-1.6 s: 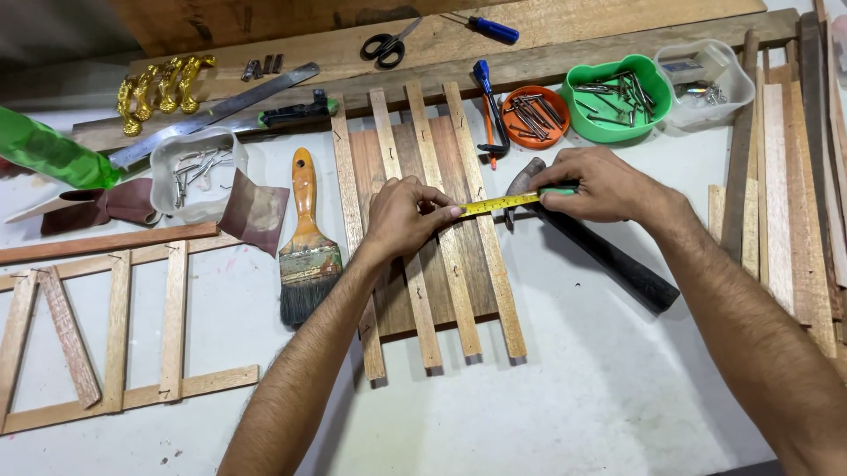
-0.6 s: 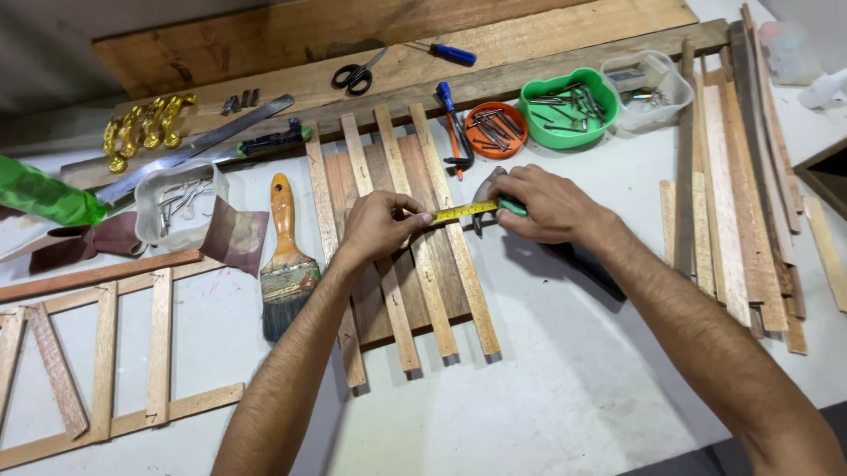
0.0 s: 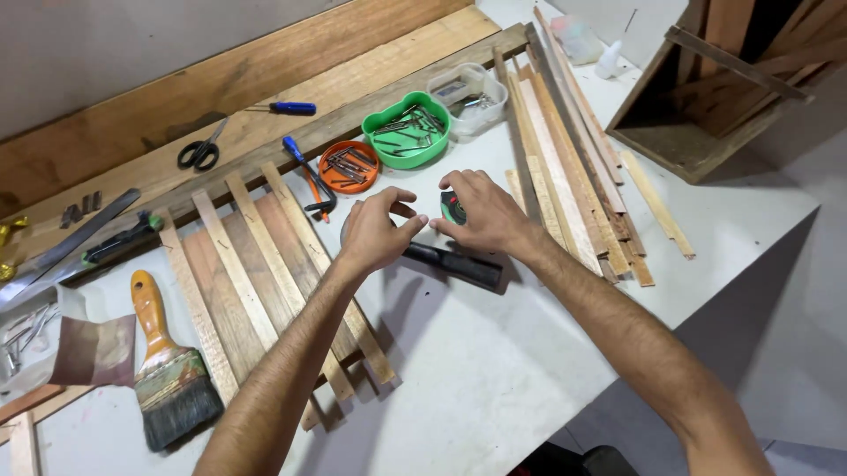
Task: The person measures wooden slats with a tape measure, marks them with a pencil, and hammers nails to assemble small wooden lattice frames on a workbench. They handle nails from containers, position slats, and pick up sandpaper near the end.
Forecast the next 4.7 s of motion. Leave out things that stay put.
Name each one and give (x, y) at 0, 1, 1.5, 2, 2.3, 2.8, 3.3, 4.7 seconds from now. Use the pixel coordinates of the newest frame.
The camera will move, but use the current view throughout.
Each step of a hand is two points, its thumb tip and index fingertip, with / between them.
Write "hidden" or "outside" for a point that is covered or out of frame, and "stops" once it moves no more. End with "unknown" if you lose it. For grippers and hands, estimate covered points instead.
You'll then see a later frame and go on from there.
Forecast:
green and black tape measure: (454, 208) (492, 215) stops
black claw hammer: (430, 257) (393, 243) (8, 441) outside outside outside outside outside
long reddish-brown wooden strip: (24, 403) (24, 403) (24, 403) (24, 403) (24, 403) (24, 403) outside outside
left hand: (424, 218)/(412, 199) (300, 261)/(271, 217) outside outside outside outside outside outside
right hand: (434, 225)/(445, 186) (365, 247)/(355, 226) outside outside outside outside outside outside

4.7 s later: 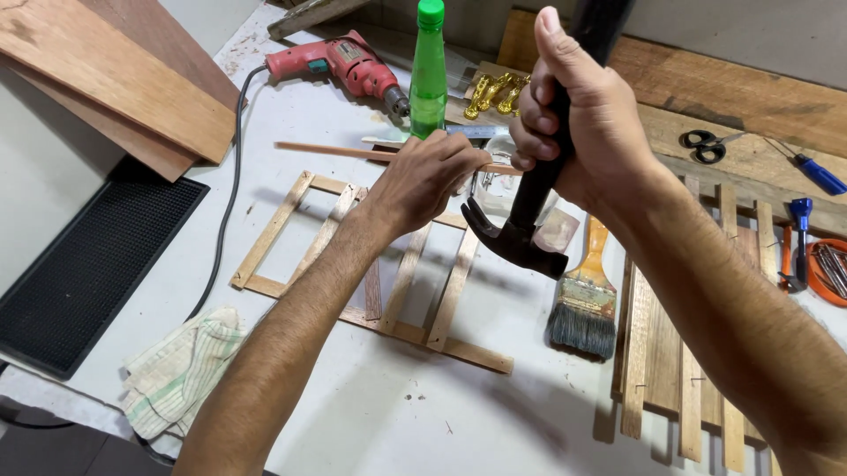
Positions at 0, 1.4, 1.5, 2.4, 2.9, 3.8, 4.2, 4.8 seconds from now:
black claw hammer: (552, 143) (415, 139) (415, 134) (522, 113) (736, 179) outside outside outside
long reddish-brown wooden strip: (394, 157) (359, 219) (359, 218) (359, 211) (363, 203) stops
small thin nail: hidden hidden hidden hidden (546, 229) outside outside outside
left hand: (454, 172)/(482, 160) (381, 224)/(399, 208) (382, 224)/(400, 207) (413, 212)/(408, 198) (556, 238)/(556, 230) outside outside outside
right hand: (555, 14)/(551, 93) (376, 105)/(395, 126) (377, 98)/(392, 119) (502, 37)/(515, 97) (779, 53)/(722, 124) outside outside outside

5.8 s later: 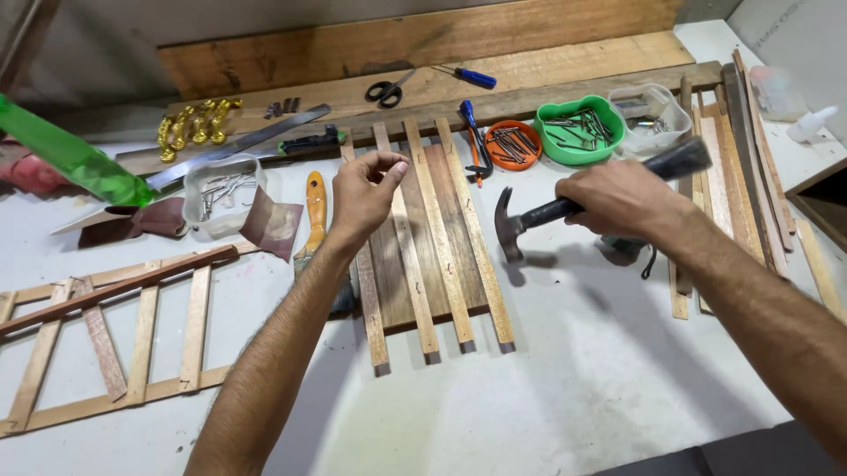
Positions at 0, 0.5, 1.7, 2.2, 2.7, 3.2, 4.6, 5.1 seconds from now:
black claw hammer: (596, 193) (518, 153) (453, 147) (472, 184) (460, 206) (456, 205) (450, 212) (457, 219)
small thin nail: (405, 161) (346, 167) (382, 169) (404, 218) (404, 220) (404, 222) stops
left hand: (404, 166)/(403, 163) (348, 171)/(344, 169) (380, 173)/(383, 172) (404, 220)/(401, 216) (404, 223)/(401, 217) (405, 226)/(402, 221) stops
right hand: (572, 222)/(576, 205) (499, 170)/(509, 162) (451, 153)/(452, 152) (468, 192)/(475, 193) (457, 216)/(456, 195) (457, 220)/(447, 188) (455, 230)/(436, 190) (453, 237)/(430, 199)

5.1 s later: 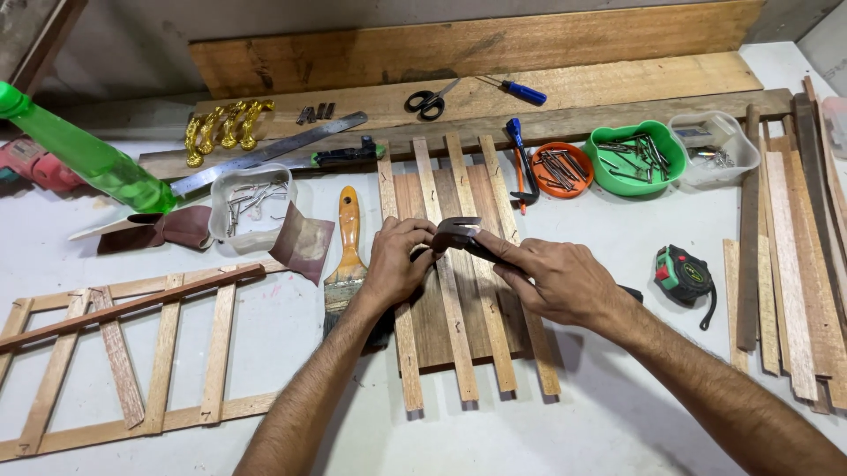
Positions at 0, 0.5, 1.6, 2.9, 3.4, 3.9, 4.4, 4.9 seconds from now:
black claw hammer: (516, 262) (585, 242) (577, 264) stops
folded maroon sandpaper piece: (302, 243) (302, 243) (304, 258) (453, 258) (461, 354) (465, 235) (477, 240) (494, 260)
left hand: (439, 255)/(438, 248) (440, 250)/(438, 247) (284, 256)/(282, 249) (399, 289)/(383, 280) (453, 334)/(441, 285) (434, 257)/(423, 255) (465, 304)/(448, 263) (489, 272)/(482, 271)
right hand: (502, 273)/(478, 230) (586, 254)/(580, 212) (394, 257)/(396, 231) (440, 225)/(430, 203) (472, 244)/(469, 231) (493, 227)/(466, 229) (489, 239)/(479, 230) (508, 282)/(504, 266)

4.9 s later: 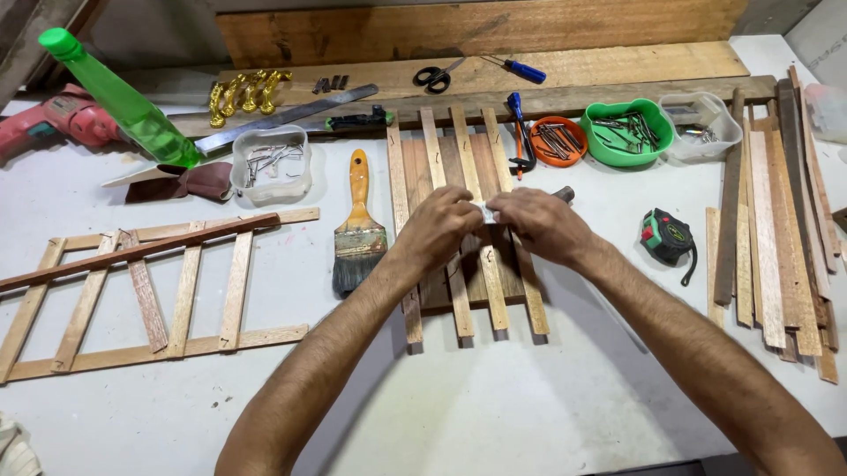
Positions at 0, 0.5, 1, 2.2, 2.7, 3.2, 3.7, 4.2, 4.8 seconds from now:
folded maroon sandpaper piece: (487, 216) (464, 193) (456, 164) (457, 164) (465, 196) (463, 179) (462, 172) (466, 199) (326, 219)
left hand: (480, 218)/(474, 218) (453, 209)/(449, 207) (446, 193)/(441, 190) (441, 190)/(440, 185) (447, 231)/(444, 228) (447, 214)/(438, 214) (441, 199)/(445, 194) (445, 199)/(447, 175) (310, 220)/(299, 220)
right hand: (497, 226)/(494, 211) (487, 214)/(473, 196) (473, 181)/(462, 170) (480, 173)/(462, 170) (484, 219)/(474, 209) (489, 197)/(467, 188) (492, 189)/(471, 186) (487, 197)/(465, 185) (332, 193)/(328, 181)

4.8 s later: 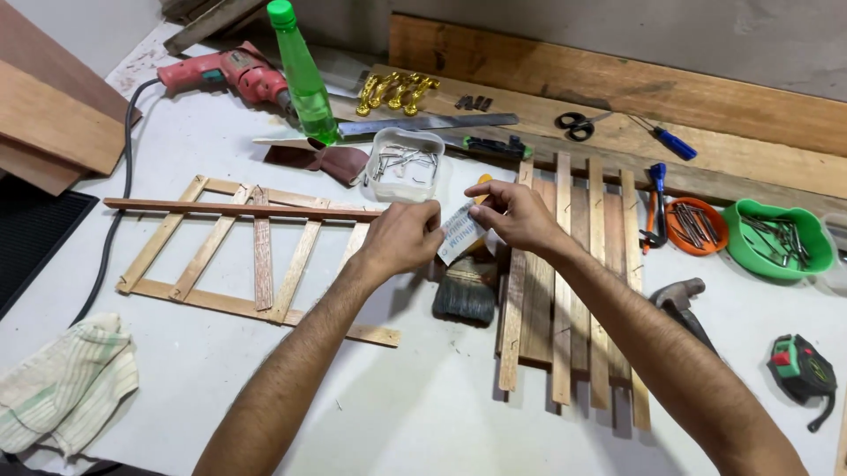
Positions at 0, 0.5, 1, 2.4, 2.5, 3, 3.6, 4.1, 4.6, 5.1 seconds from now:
black claw hammer: (691, 324) (691, 324) (691, 324) (785, 163) (754, 184) (625, 265) (642, 210) (610, 185) (672, 178) (615, 234)
folded maroon sandpaper piece: (459, 235) (430, 244) stops
left hand: (443, 231)/(432, 227) (443, 233)/(417, 227) (598, 255)/(580, 245) (633, 217)/(607, 203) (604, 236)/(592, 212) (567, 290)/(562, 237) (565, 299)/(553, 235) stops
right hand: (470, 211)/(468, 198) (480, 212)/(483, 211) (647, 272)/(652, 271) (786, 156)/(720, 154) (714, 181)/(698, 184) (600, 261)/(609, 244) (610, 214)/(621, 225) (598, 190)/(609, 203) (649, 178)/(647, 189) (594, 229)/(612, 222)

